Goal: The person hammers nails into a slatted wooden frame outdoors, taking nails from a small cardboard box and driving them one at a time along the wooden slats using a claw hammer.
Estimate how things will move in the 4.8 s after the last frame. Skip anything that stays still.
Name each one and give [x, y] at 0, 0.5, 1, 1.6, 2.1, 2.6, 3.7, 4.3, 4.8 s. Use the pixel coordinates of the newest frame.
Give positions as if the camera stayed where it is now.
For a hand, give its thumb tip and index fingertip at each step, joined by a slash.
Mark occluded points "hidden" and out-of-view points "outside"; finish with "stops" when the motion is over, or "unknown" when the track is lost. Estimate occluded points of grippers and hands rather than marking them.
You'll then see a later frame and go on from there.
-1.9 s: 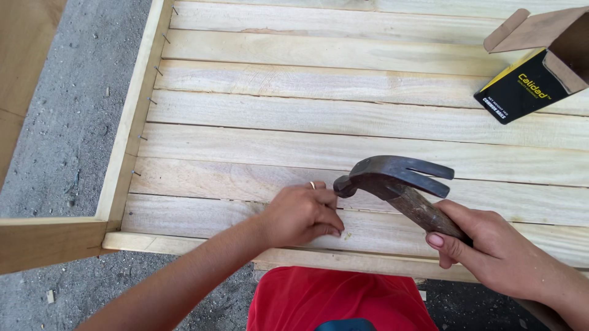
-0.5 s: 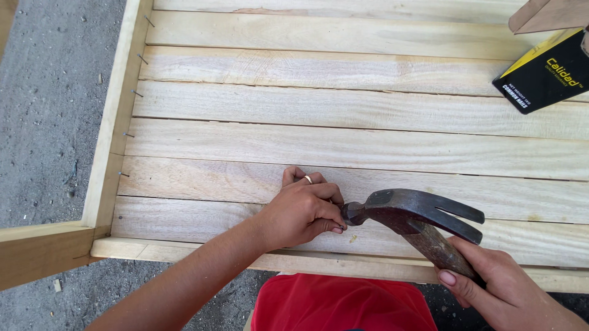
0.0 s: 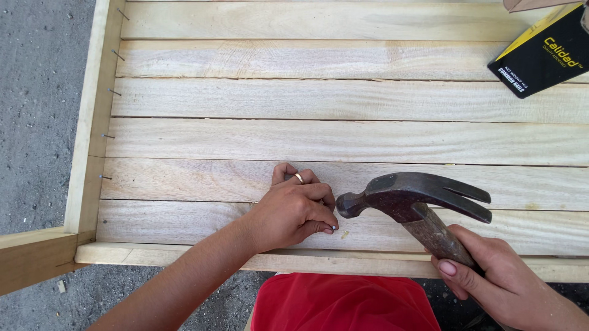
claw hammer with wooden handle: [425, 221] [431, 232] [441, 252] [423, 228] [551, 155] outside outside [410, 158] [416, 157]
small steel nail: hidden hidden hidden hidden hidden hidden hidden [323, 161] [339, 183]
left hand: [332, 234]/[333, 232] [330, 234]/[332, 231] [325, 227]/[333, 222] [295, 189]/[315, 171] [388, 148]/[423, 144] [558, 43]/[555, 46] outside [320, 164]/[324, 162] [337, 183]/[339, 177]
right hand: [438, 262]/[447, 262] [447, 275]/[444, 263] [449, 288]/[444, 246] [443, 278]/[436, 244] [533, 210]/[526, 204] outside outside [413, 201]/[419, 206] [429, 194]/[421, 199]

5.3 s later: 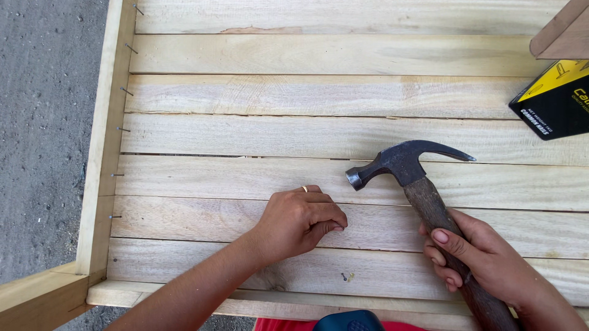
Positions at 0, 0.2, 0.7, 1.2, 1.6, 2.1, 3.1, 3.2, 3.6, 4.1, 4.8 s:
claw hammer with wooden handle: [420, 190] [419, 188] [467, 255] [420, 241] [424, 239] [432, 221] [473, 206] [475, 215] [468, 202] [474, 182] [431, 157]
left hand: [339, 225]/[341, 225] [342, 228]/[345, 226] [344, 226]/[338, 205] [340, 229]/[327, 198] [310, 194]/[313, 179] [314, 193]/[321, 182] [559, 88]/[563, 92] [558, 87]/[561, 91] [543, 64]/[541, 67] [571, 110]/outside [344, 181]/[344, 172]
right hand: [435, 231]/[425, 231] [431, 232]/[423, 232] [462, 284]/[467, 240] [451, 297]/[455, 270] [449, 289]/[451, 262] [448, 266]/[469, 262] [478, 231]/[490, 223] [476, 235]/[489, 229] [480, 237]/[490, 231] [479, 222]/[503, 224] [438, 191]/[451, 189]

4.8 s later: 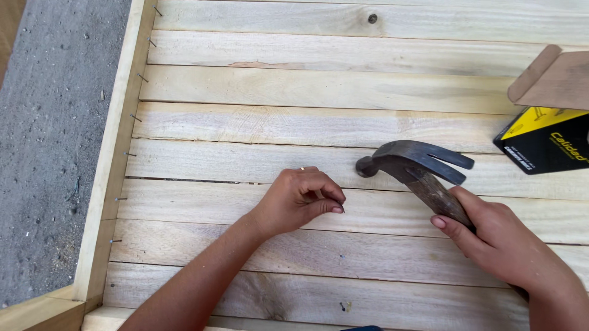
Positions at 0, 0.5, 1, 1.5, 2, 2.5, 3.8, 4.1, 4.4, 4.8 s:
claw hammer with wooden handle: [425, 186] [430, 196] [428, 195] [424, 189] [437, 214] [461, 222] [444, 160] [457, 169] [418, 140] [414, 130]
left hand: [342, 209]/[342, 200] [339, 206]/[343, 199] [340, 213]/[341, 208] [339, 213]/[340, 206] [341, 209]/[347, 179] [337, 207]/[346, 165] [388, 165]/[420, 157] outside [552, 124]/[548, 124] [547, 130]/[550, 128]
right hand: [433, 220]/[445, 217] [437, 234]/[451, 230] [435, 232]/[450, 230] [432, 226]/[446, 222] [455, 258]/[472, 249] [463, 270]/[468, 241] [455, 193]/[474, 192] [451, 183]/[458, 178] [450, 196]/[443, 187] [448, 193]/[449, 188]

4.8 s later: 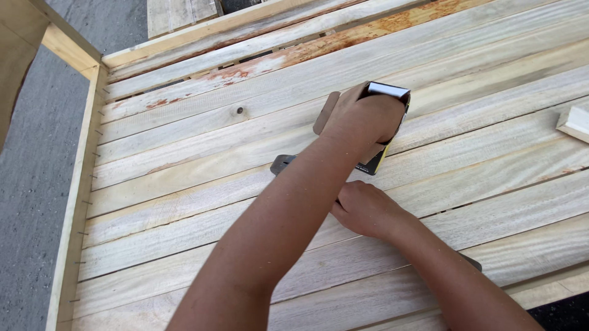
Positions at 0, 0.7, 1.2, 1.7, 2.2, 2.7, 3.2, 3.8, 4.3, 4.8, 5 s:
claw hammer with wooden handle: [283, 165] [304, 166] [297, 162] [304, 171] [294, 166] [317, 189] [300, 183] [286, 176] [283, 142] [282, 154] [281, 151]
left hand: [383, 132]/[385, 130] [237, 208]/[235, 207] [243, 215]/[241, 212] [244, 218]/[241, 217] [244, 217]/[242, 208] [248, 212]/[236, 192] [228, 209]/[216, 183] [220, 201]/[216, 183] [356, 133]/[363, 123] [394, 120]/[395, 120] [392, 125]/[394, 124]
right hand: [326, 202]/[334, 198] [312, 189]/[334, 192] [303, 186]/[321, 183] [312, 195]/[327, 189] [299, 190]/[319, 187] [324, 223]/[335, 213] [307, 222]/[313, 205] [297, 205]/[315, 207] [305, 161]/[301, 152] [297, 180]/[315, 180] [295, 177]/[306, 175]

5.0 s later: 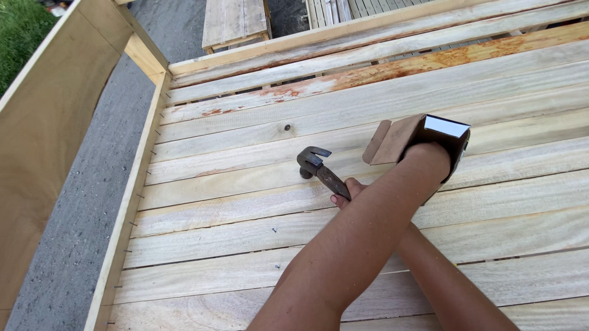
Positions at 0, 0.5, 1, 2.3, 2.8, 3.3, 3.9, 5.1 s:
claw hammer with wooden handle: [324, 174] [324, 170] [333, 171] [337, 171] [336, 173] [345, 176] [359, 192] [343, 184]
small steel nail: hidden hidden [281, 166] [257, 176] [262, 183] [267, 187] [271, 200] [275, 200]
left hand: [442, 161]/[444, 160] [443, 159]/[448, 154] [279, 163]/[286, 159] [261, 174]/[260, 174] [265, 183]/[266, 179] [272, 191]/[271, 185] [275, 204]/[274, 202] [280, 207]/[274, 186]
right hand: [335, 201]/[346, 200] [342, 200]/[347, 196] [339, 192]/[357, 195] [340, 192]/[357, 197] [340, 195]/[359, 199] [344, 196]/[363, 203] [363, 220]/[375, 218] [349, 209]/[362, 209]

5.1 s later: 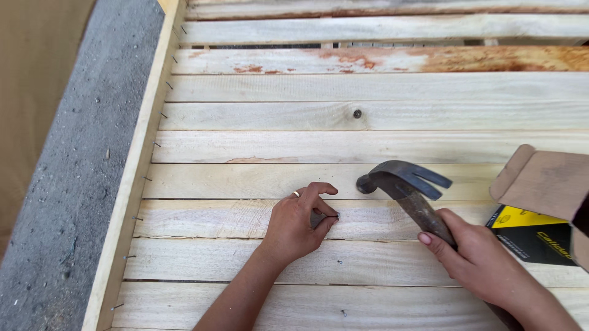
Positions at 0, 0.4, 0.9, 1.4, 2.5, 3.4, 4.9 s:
claw hammer with wooden handle: [414, 202] [423, 218] [418, 205] [396, 206] [407, 184] [412, 173] [399, 175]
left hand: [334, 219]/[332, 193] [335, 210]/[329, 179] [312, 181]/[305, 160] [305, 177]/[304, 158] [528, 196]/[526, 191] outside [338, 191]/[335, 189]
right hand: [421, 236]/[434, 238] [431, 262]/[436, 252] [412, 247]/[427, 263] [399, 239]/[420, 251] [404, 211]/[423, 213] [433, 218]/[427, 212] [417, 223]/[403, 207]

